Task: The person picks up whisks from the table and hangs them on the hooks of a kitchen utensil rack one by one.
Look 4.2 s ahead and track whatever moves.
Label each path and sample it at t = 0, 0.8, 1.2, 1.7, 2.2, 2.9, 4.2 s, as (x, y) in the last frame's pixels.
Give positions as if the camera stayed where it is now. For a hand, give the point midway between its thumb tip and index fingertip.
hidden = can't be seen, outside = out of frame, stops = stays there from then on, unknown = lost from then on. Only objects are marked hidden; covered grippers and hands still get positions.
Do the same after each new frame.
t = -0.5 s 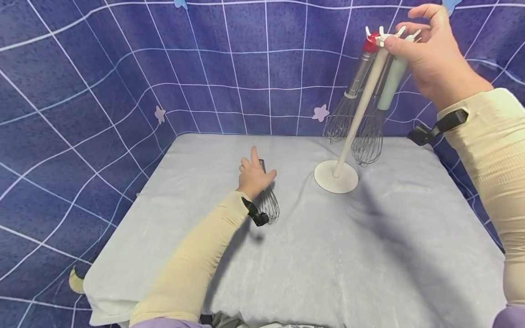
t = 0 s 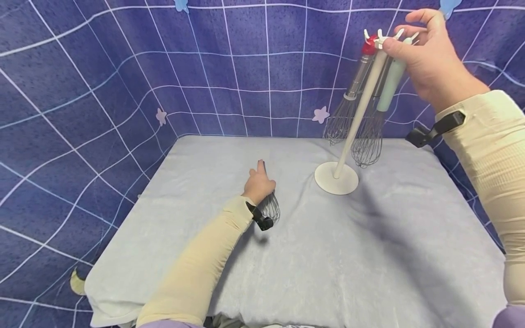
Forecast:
steel whisk with red cap: (267, 195) (268, 194) (269, 178) (287, 154) (308, 135) (341, 114) (352, 109)
left hand: (260, 170) (259, 174) (263, 158) (283, 127) (307, 106) (345, 87) (351, 96)

